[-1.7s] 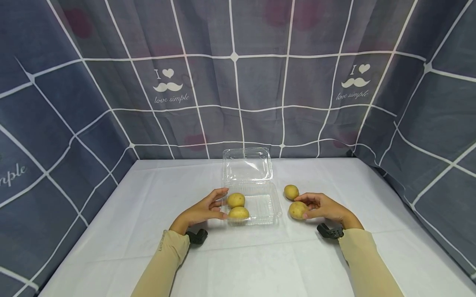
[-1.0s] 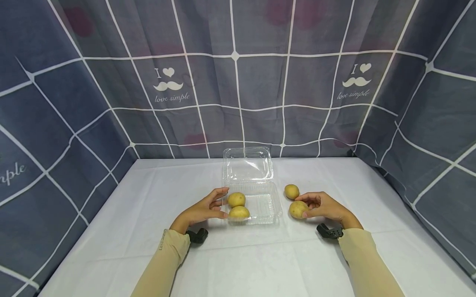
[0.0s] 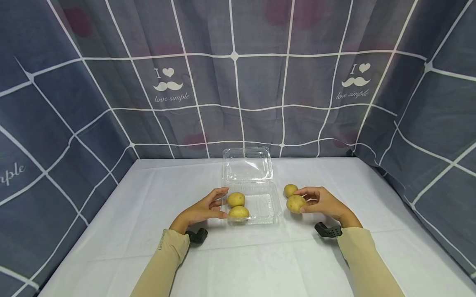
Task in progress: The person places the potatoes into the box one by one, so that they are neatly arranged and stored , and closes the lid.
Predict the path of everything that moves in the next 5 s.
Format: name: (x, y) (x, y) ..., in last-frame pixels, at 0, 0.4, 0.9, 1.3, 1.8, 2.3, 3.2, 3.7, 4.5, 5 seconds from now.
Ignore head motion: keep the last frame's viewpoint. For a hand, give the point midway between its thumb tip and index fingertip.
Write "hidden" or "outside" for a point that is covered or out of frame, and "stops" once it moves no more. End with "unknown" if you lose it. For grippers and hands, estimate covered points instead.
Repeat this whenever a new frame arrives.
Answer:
large yellow potato: (296, 204) (293, 202) (287, 199) (280, 199) (273, 201) (267, 202) (260, 205) stops
right hand: (298, 204) (295, 202) (288, 199) (281, 200) (274, 202) (268, 203) (260, 207) stops

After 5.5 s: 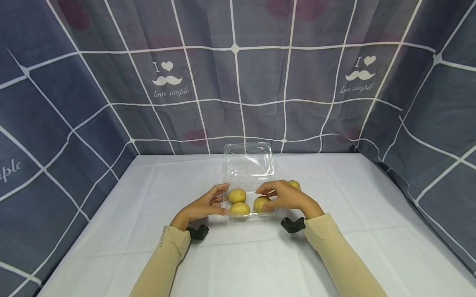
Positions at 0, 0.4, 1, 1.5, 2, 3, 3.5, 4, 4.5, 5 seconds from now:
right hand: (258, 202) (261, 195) (279, 178) (293, 175) (298, 177) (293, 187) (293, 188) (294, 187) (293, 184) (289, 182)

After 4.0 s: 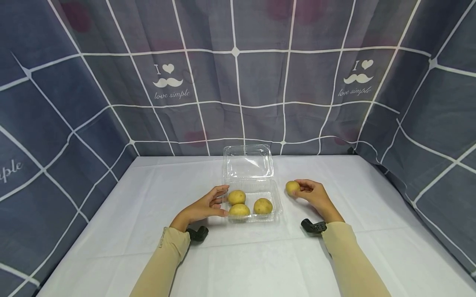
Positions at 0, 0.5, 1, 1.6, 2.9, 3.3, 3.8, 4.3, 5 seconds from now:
small yellow potato: (292, 188) (291, 185) (287, 183) (281, 184) (269, 187) (266, 186) (264, 188) (260, 189) (258, 191)
right hand: (294, 189) (292, 186) (289, 183) (282, 184) (270, 188) (266, 188) (263, 189) (260, 190) (256, 192)

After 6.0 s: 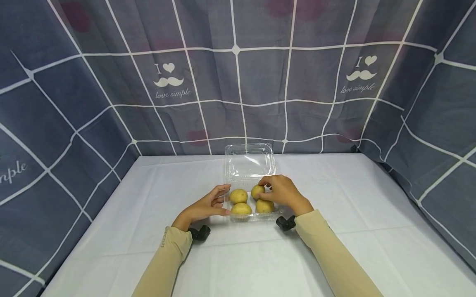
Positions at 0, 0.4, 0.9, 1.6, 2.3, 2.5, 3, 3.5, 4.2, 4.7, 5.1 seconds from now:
clear plastic box with hinged lid: (251, 184) (251, 184) (251, 184) (251, 184) (251, 185) (251, 185) (251, 183) (251, 183) (252, 186) (252, 190) (252, 194)
right hand: (257, 193) (259, 191) (264, 185) (274, 171) (273, 171) (273, 171) (274, 172) (275, 173) (278, 176) (283, 175) (285, 177)

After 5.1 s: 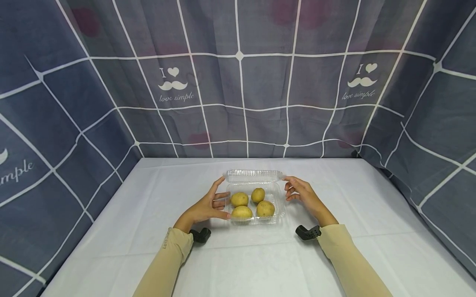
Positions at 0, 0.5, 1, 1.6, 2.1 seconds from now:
right hand: (286, 181) (283, 186) (280, 195) (280, 201) (281, 202)

